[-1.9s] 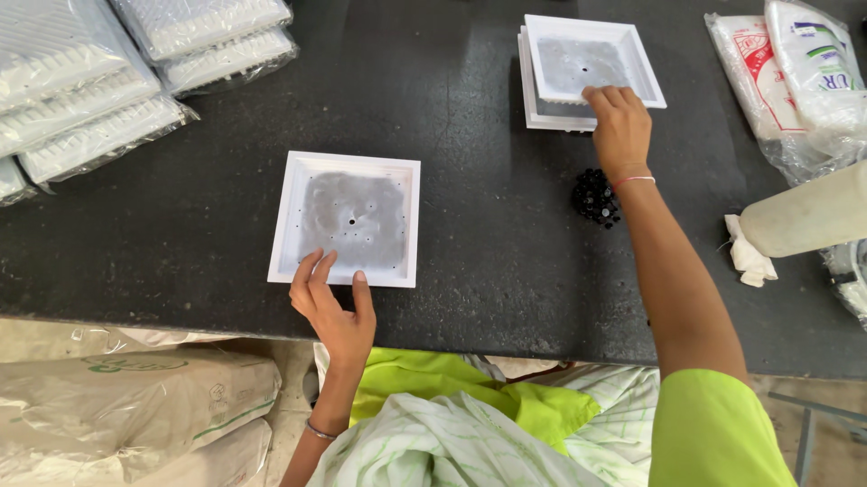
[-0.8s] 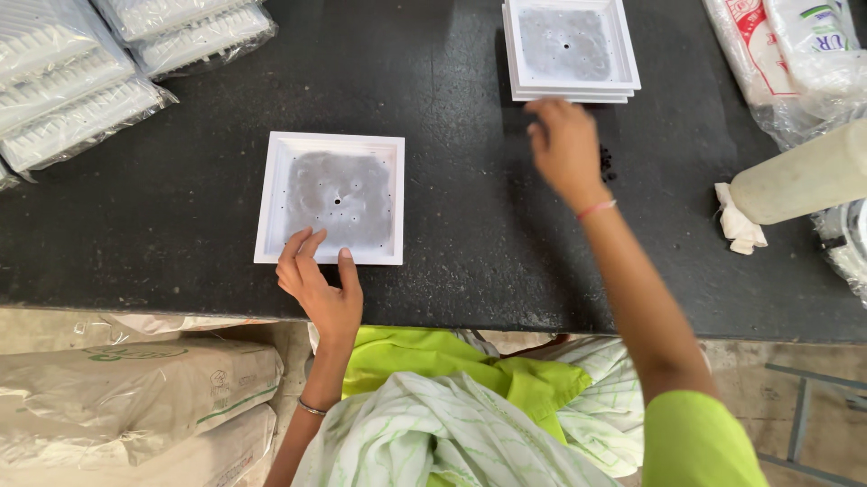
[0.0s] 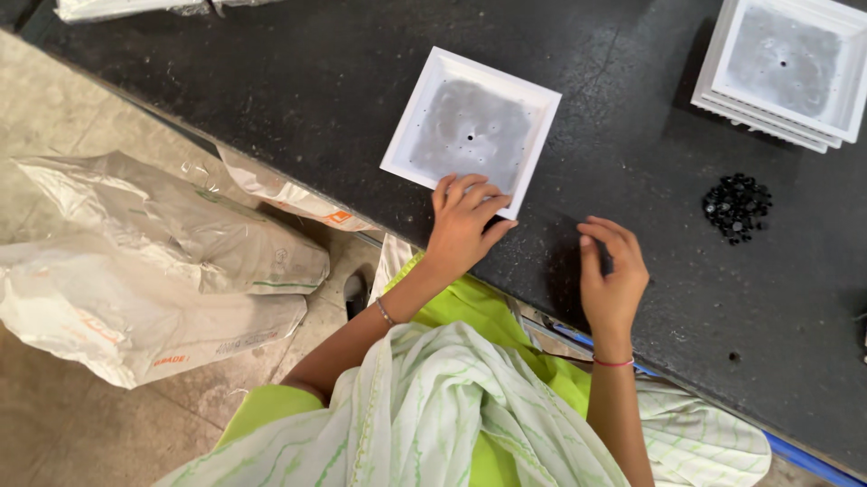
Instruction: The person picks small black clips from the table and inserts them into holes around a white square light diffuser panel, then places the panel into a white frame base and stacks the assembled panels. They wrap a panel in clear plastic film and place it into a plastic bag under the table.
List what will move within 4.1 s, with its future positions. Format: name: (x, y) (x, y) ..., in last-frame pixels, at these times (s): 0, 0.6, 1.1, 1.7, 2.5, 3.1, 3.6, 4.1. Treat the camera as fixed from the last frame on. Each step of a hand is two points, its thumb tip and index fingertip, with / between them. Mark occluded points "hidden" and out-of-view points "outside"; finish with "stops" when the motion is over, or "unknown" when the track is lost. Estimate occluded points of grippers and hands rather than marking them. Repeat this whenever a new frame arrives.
white square panel: (471, 134) (572, 190) stops
left hand: (513, 226)/(508, 203) (584, 275)/(588, 246) (423, 148)/(419, 132) (433, 155)/(444, 158) (436, 167)/(444, 195) stops
right hand: (589, 237)/(586, 227) (634, 260)/(639, 243) (635, 261)/(639, 248) (637, 263)/(642, 252) (616, 276)/(597, 287) stops

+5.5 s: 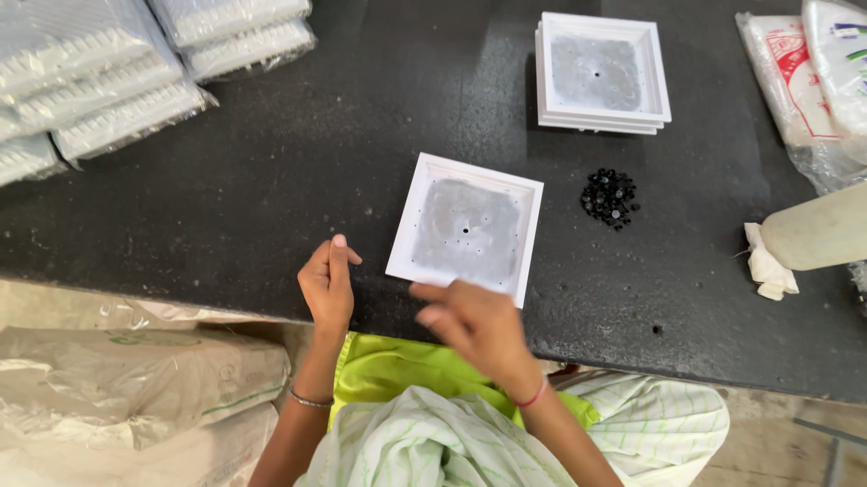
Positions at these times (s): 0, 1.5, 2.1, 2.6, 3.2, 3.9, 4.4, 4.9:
white square panel: (466, 229) (466, 229) (468, 229) (464, 166) (443, 203) (452, 221) stops
left hand: (339, 239)/(355, 262) (371, 225)/(374, 202) (400, 220)/(412, 217) (383, 173)/(386, 158) (386, 161)/(387, 169) (393, 162)/(391, 186) stops
right hand: (449, 300)/(447, 290) (559, 248)/(555, 231) (550, 248)/(525, 239) (557, 215)/(566, 193) (521, 225)/(521, 213) (599, 218)/(604, 211) (576, 206)/(585, 195) (596, 219)/(595, 209)

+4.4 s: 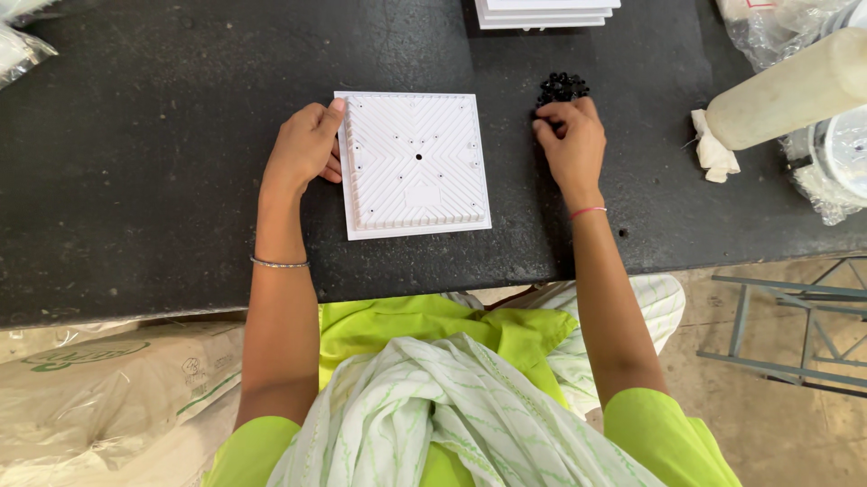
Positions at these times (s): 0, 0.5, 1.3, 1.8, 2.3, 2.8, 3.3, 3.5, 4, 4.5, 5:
small black clip: hidden hidden hidden (540, 153) (537, 150) (423, 152) (418, 153) (417, 153) (432, 144) hidden hidden
left hand: (339, 99)/(339, 135) (340, 98)/(340, 132) (340, 97)/(340, 131) (340, 97)/(340, 132) (342, 98)/(339, 132) (344, 95)/(342, 131) (344, 94)/(341, 129) (344, 94)/(342, 129) (352, 88)/(346, 111) stops
right hand: (539, 122)/(546, 109) (561, 133)/(558, 122) (545, 143)/(553, 137) (551, 157)/(556, 147) (541, 156)/(547, 149) (433, 161)/(428, 144) (425, 161)/(420, 146) (424, 162)/(419, 147) (432, 133)/(429, 79) (435, 148)/(407, 66) (433, 150)/(408, 60)

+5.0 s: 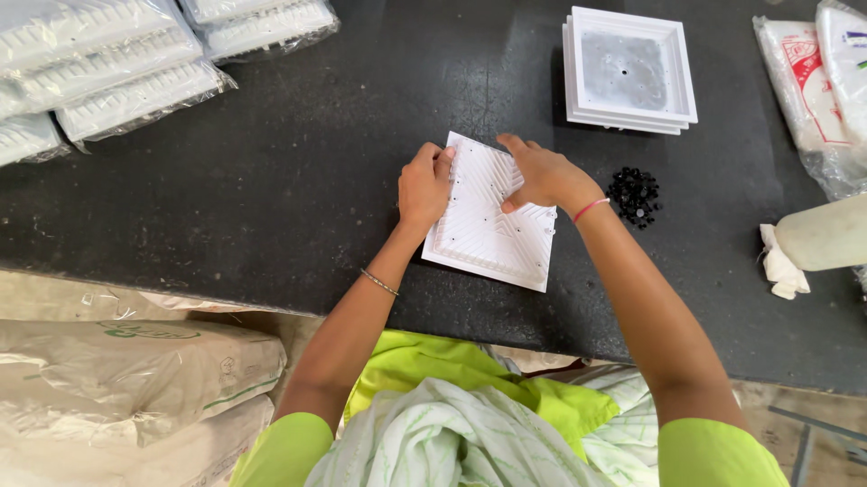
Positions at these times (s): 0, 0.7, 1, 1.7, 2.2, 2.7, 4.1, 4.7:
white square panel: (493, 211) (512, 205) (516, 207) (507, 147) (647, 45) (639, 59) stops
left hand: (449, 151)/(442, 164) (461, 143)/(456, 149) (461, 145)/(457, 150) (395, 120)/(386, 96) (393, 101)/(395, 90) (393, 98)/(402, 91) (439, 132)/(427, 115) (243, 59)/(205, 76)
right hand: (509, 215)/(502, 138) (591, 228)/(584, 207) (570, 252)/(557, 232) (601, 206)/(588, 194) (656, 98)/(645, 90) (648, 108)/(639, 101) (508, 295)/(499, 303) (512, 282)/(500, 290)

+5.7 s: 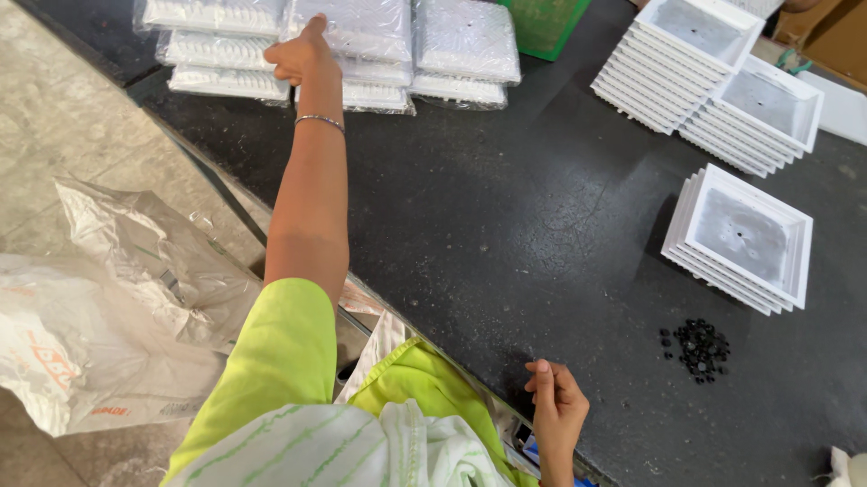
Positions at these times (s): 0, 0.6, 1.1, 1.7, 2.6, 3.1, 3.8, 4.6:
white panels in clear plastic bag: (348, 24) (347, 26) (422, 148) (536, 279) (551, 271) (549, 281) (545, 285) (552, 233)
left hand: (322, 4)/(269, 38) (319, 11)/(282, 35) (368, 148)/(377, 135) (485, 247)/(488, 227) (517, 252)/(517, 213) (467, 281)/(479, 248) (494, 271)/(497, 249) (557, 286)/(536, 234)
right hand: (542, 364)/(530, 368) (533, 355)/(594, 316) (718, 293)/outside (608, 327)/(606, 302) (597, 293)/(622, 277) (632, 313)/(609, 300) (613, 315)/(607, 286) (570, 255)/(602, 208)

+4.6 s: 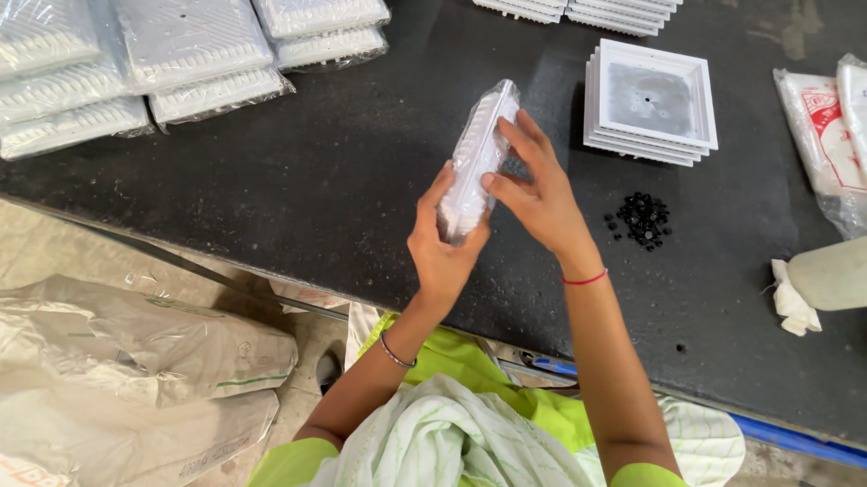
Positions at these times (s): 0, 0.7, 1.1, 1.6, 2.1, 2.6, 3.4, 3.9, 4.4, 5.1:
white panels in clear plastic bag: (477, 162) (489, 181) (489, 180) (486, 177) (484, 181) (494, 184) (479, 175) (469, 202) (472, 215) (471, 219)
left hand: (486, 213)/(447, 170) (494, 159)/(494, 147) (484, 154)/(475, 149) (449, 143)/(445, 139) (483, 149)/(482, 131) (497, 154)/(492, 125) (469, 104)/(458, 113) (520, 149)/(507, 153) (557, 211)/(543, 211) (411, 175)/(404, 178)
right hand: (487, 178)/(501, 120) (509, 169)/(510, 153) (523, 162)/(528, 159) (580, 180)/(577, 177) (502, 152)/(512, 135) (564, 143)/(568, 141) (578, 195)/(584, 191) (573, 239)/(564, 231) (545, 248)/(560, 212) (533, 245)/(527, 243)

